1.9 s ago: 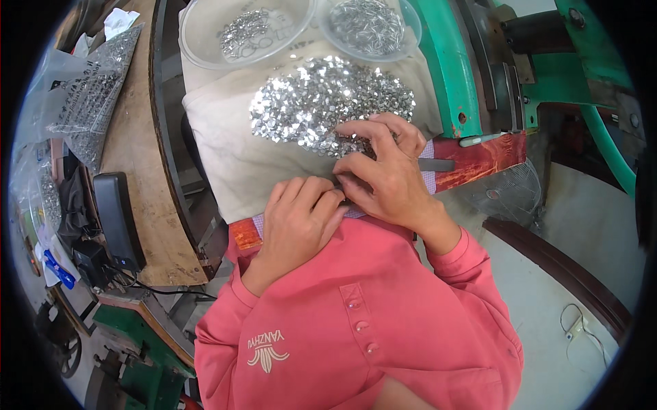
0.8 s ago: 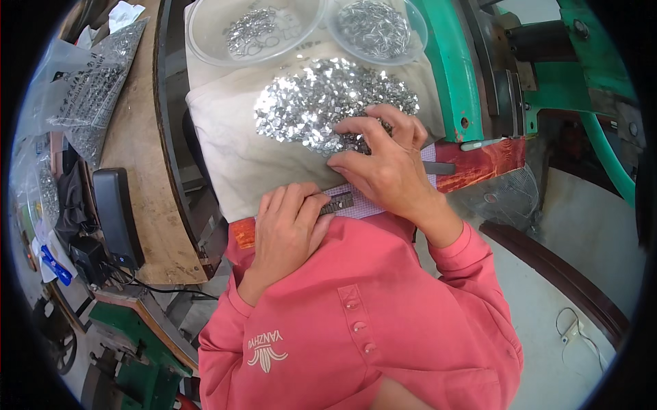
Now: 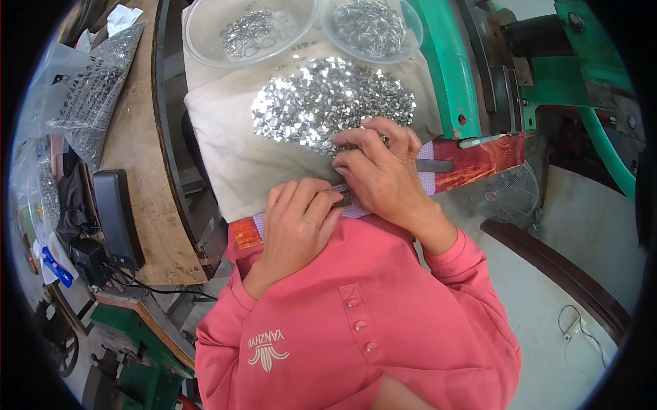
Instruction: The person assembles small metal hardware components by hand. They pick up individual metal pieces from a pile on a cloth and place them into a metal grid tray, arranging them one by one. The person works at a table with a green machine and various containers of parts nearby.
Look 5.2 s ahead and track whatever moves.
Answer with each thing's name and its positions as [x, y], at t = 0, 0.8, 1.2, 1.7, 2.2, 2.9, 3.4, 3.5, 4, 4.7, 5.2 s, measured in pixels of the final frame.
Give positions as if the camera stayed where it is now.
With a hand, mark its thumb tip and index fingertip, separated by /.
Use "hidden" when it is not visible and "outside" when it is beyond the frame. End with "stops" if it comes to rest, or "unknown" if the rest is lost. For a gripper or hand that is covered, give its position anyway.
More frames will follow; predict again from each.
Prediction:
dark metal grid tray: [335, 201] [339, 200] [338, 201] [317, 208] [325, 205] [316, 205] [312, 207] [313, 208] [326, 204] stops
left hand: [336, 211]/[335, 200] [336, 207]/[336, 199] [342, 210]/[334, 197] [310, 222]/[297, 203] [311, 223]/[301, 212] [315, 219]/[304, 200] [296, 220]/[290, 212] [298, 218]/[295, 211] [303, 219]/[299, 211] [299, 222]/[290, 213] [303, 227]/[302, 211]
right hand: [345, 171]/[346, 166] [370, 198]/[367, 191] [365, 204]/[363, 198] [346, 202]/[347, 198] [365, 205]/[363, 198] [343, 207]/[343, 202] [341, 210]/[340, 205] [342, 211]/[341, 205] [367, 208]/[364, 203] [361, 204]/[357, 199] [370, 208]/[368, 202]

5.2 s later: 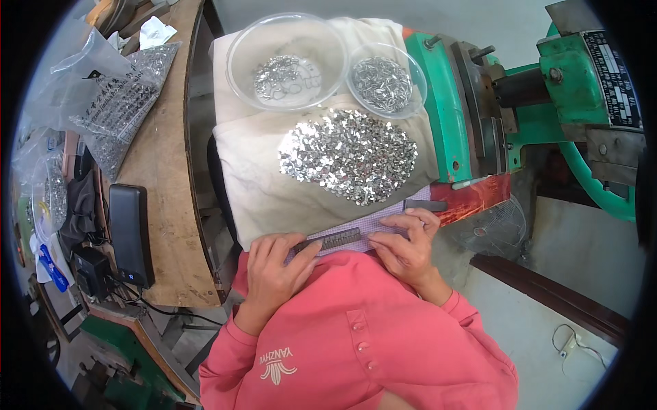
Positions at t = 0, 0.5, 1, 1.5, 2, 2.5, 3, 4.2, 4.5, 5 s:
dark metal grid tray: [333, 240] [324, 243] [325, 231] [328, 229] [330, 231] [329, 228] [330, 231] [332, 228] [330, 228] [326, 228]
left hand: [313, 259]/[314, 245] [300, 261]/[296, 243] [300, 246]/[296, 228] [298, 247]/[294, 229] [298, 248]/[293, 233] [297, 247]/[291, 229] [296, 249]/[293, 233] [320, 250]/[328, 223] [327, 247]/[337, 222] [337, 303]/[351, 286]
right hand: [373, 243]/[372, 238] [356, 245]/[357, 230] [358, 235]/[361, 223] [341, 232]/[356, 214] [363, 241]/[371, 221] [359, 235]/[364, 218] [363, 237]/[370, 223] [345, 209]/[348, 205] [342, 206]/[341, 205] [354, 212]/[355, 203]

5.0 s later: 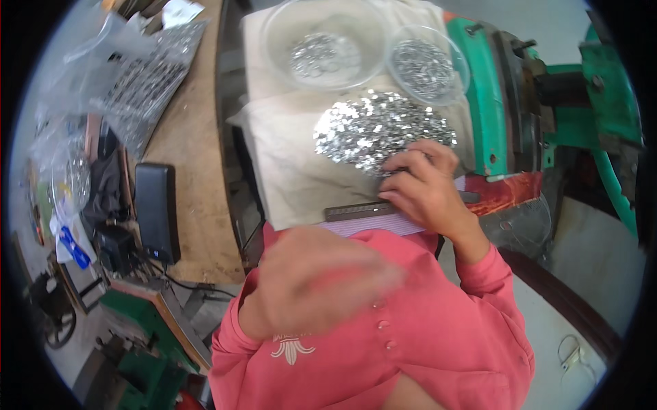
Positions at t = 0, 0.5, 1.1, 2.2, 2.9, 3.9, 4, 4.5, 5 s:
left hand: [367, 292]/[385, 277] [338, 397]/[342, 377] [314, 230]/[309, 215] [321, 228]/[315, 210] [312, 216]/[308, 199] [421, 169]/[427, 143] [443, 140]/[449, 115] [455, 66]/[455, 59] [452, 58]/[448, 59]
right hand: [388, 196]/[390, 187] [396, 212]/[399, 209] [387, 222]/[383, 215] [406, 214]/[405, 204] [432, 95]/[428, 88] [429, 87]/[426, 80] [432, 82]/[431, 78] [460, 59]/[453, 55] [461, 56]/[448, 53]

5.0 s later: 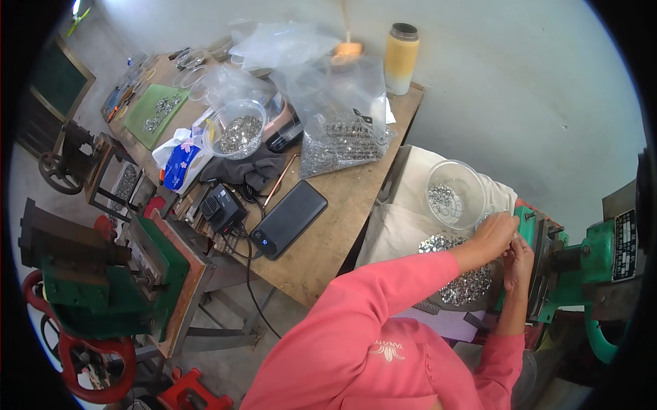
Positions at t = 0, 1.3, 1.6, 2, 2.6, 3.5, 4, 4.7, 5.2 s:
dark metal grid tray: [426, 306] [426, 306] [426, 306] [426, 306] [416, 302] [403, 299] stops
left hand: [509, 232]/[506, 232] [497, 244]/[500, 236] [451, 284]/[461, 271] [392, 296]/[398, 280] [395, 309]/[401, 296] [388, 307]/[390, 298] stops
right hand: [515, 232]/[508, 228] [509, 237]/[507, 240] [464, 278]/[464, 277] [419, 288]/[424, 286] [421, 291]/[424, 288] [401, 298]/[404, 295] [398, 299]/[404, 295] [400, 301]/[406, 295] [404, 302]/[410, 296]

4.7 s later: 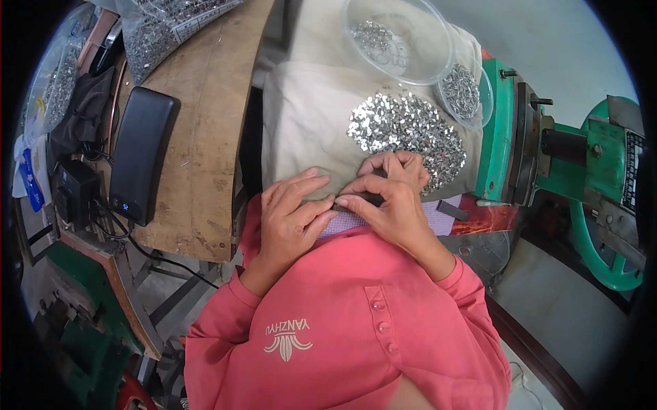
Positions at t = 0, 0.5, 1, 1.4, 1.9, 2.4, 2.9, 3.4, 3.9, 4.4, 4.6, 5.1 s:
dark metal grid tray: [347, 204] [354, 205] [358, 206] [359, 206] [361, 206] stops
left hand: [331, 213]/[329, 203] [330, 214]/[329, 202] [329, 215]/[329, 201] [328, 215]/[328, 201] [329, 215]/[328, 201] [327, 222]/[332, 214] [332, 220]/[333, 216] [326, 222]/[330, 212] [337, 217]/[334, 215] [335, 212]/[336, 209] [364, 180]/[362, 175] [413, 161]/[413, 162]
right hand: [343, 204]/[349, 193] [350, 205]/[355, 194] [362, 206]/[365, 195] [365, 204]/[370, 194] [373, 206]/[375, 195] [379, 205]/[382, 197] [374, 181]/[375, 175] [398, 182]/[402, 179] [390, 205]/[394, 200] [385, 204]/[389, 196] [396, 198]/[406, 181] [421, 172]/[427, 160]

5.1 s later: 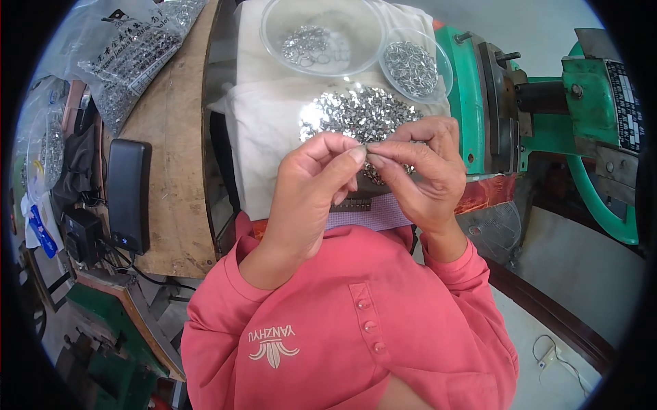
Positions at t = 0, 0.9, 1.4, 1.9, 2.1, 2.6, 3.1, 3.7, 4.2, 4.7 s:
left hand: [360, 152]/[362, 152] [301, 223]/[291, 203] [306, 230]/[299, 216] [307, 237]/[301, 225] [302, 226]/[297, 213] [299, 221]/[293, 205] [300, 224]/[293, 205] [300, 222]/[292, 205] [304, 220]/[295, 203] [307, 219]/[296, 204]
right hand: [376, 160]/[375, 147] [365, 202]/[367, 196] [366, 191]/[366, 183] [355, 170]/[354, 162] [353, 168]/[352, 164] [352, 168]/[352, 161] [413, 95]/[415, 87] [408, 75]/[412, 74] [397, 79]/[399, 76] [406, 74]/[408, 71]

